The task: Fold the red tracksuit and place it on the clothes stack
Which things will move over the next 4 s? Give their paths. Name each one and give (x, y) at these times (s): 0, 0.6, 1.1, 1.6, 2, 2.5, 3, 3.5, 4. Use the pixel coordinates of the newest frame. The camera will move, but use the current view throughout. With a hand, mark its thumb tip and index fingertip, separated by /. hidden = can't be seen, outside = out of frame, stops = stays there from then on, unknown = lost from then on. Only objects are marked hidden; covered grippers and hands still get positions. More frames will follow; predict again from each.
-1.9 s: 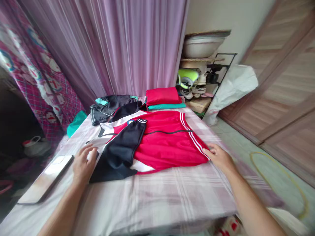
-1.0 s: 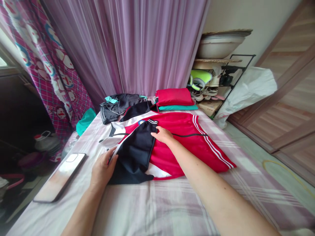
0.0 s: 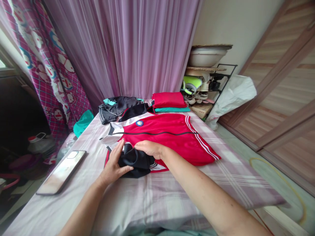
red, black and white tracksuit jacket: (157, 139) (156, 141) (158, 141) (156, 134) (155, 130) (157, 131) (157, 139) (156, 140) (160, 144)
left hand: (132, 165)/(125, 141) (126, 183)/(129, 167) (120, 168)/(123, 168) (119, 133)/(120, 128) (128, 144)/(127, 138) (114, 146)/(113, 147) (112, 147)/(106, 150) unknown
right hand: (131, 147)/(135, 152) (200, 160)/(191, 158) (209, 157)/(201, 158) (200, 131)/(196, 132) (192, 136)/(188, 130) (206, 142)/(196, 140) (204, 141)/(205, 139) (199, 138)/(201, 141) (212, 147)/(214, 143)

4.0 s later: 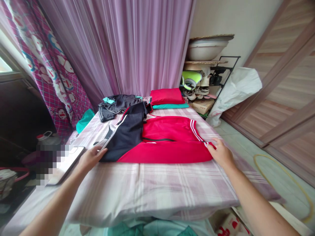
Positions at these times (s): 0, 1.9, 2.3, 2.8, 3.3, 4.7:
red, black and white tracksuit jacket: (155, 140) (157, 143) (156, 142) (152, 135) (152, 131) (154, 131)
left hand: (107, 148)/(103, 151) (131, 115)/(130, 117) (131, 111)/(129, 110) (130, 116)/(126, 111) (137, 151)/(140, 145) (142, 152)/(144, 143)
right hand: (207, 142)/(210, 139) (181, 118)/(182, 120) (184, 118)/(184, 119) (172, 118)/(171, 114) (196, 133)/(199, 129) (186, 142)/(182, 137)

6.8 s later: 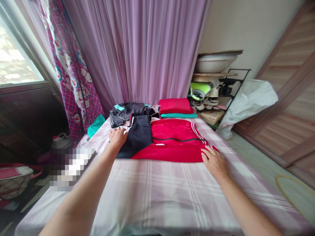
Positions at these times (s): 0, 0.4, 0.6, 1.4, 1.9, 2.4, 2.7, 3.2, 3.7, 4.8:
left hand: (128, 133)/(126, 132) (132, 128)/(130, 129) (143, 138)/(143, 139) (139, 151)/(142, 149) (135, 150)/(139, 149) (122, 151)/(126, 149) (119, 154)/(122, 153) (136, 150)/(137, 144) (155, 148)/(152, 140) (130, 161)/(133, 152)
right hand: (204, 153)/(200, 150) (203, 152)/(200, 149) (203, 152)/(199, 148) (144, 127)/(143, 128) (193, 136)/(192, 137) (199, 136)/(201, 138) (201, 154)/(203, 152) (192, 142)/(191, 137) (181, 148)/(179, 142) (214, 156)/(199, 151)

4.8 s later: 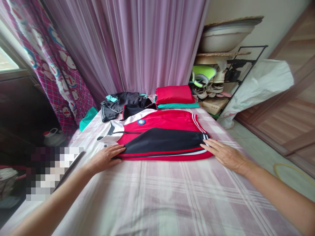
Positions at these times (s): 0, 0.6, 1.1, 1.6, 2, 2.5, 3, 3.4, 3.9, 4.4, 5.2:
red, black and white tracksuit jacket: (155, 136) (158, 142) (162, 143) stops
left hand: (122, 160)/(126, 150) (106, 165)/(119, 158) (153, 147)/(153, 138) (156, 148)/(154, 137) stops
right hand: (216, 152)/(200, 146) (221, 160)/(204, 154) (181, 144)/(175, 136) (173, 136)/(169, 134) (181, 125)/(180, 125) (184, 123)/(183, 124) (182, 124)/(183, 124) (182, 124)/(182, 124) (181, 124)/(182, 124) (181, 124)/(181, 125) (178, 125)/(179, 125)

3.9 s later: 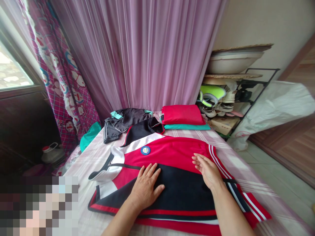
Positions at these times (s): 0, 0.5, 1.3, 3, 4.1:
right hand: (195, 156)/(195, 154) (195, 156)/(194, 154) (191, 156)/(190, 154) (165, 137)/(166, 137) (185, 135)/(184, 136)

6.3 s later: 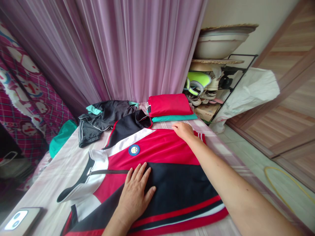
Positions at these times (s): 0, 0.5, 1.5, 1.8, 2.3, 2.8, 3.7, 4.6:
left hand: (153, 186)/(151, 169) (154, 188)/(152, 169) (156, 187)/(152, 169) (130, 159)/(132, 156) (111, 149)/(107, 148) (102, 145)/(100, 142) (145, 137)/(145, 135) (134, 147)/(133, 140)
right hand: (174, 127)/(173, 128) (163, 127)/(162, 127) (157, 149)/(159, 140) stops

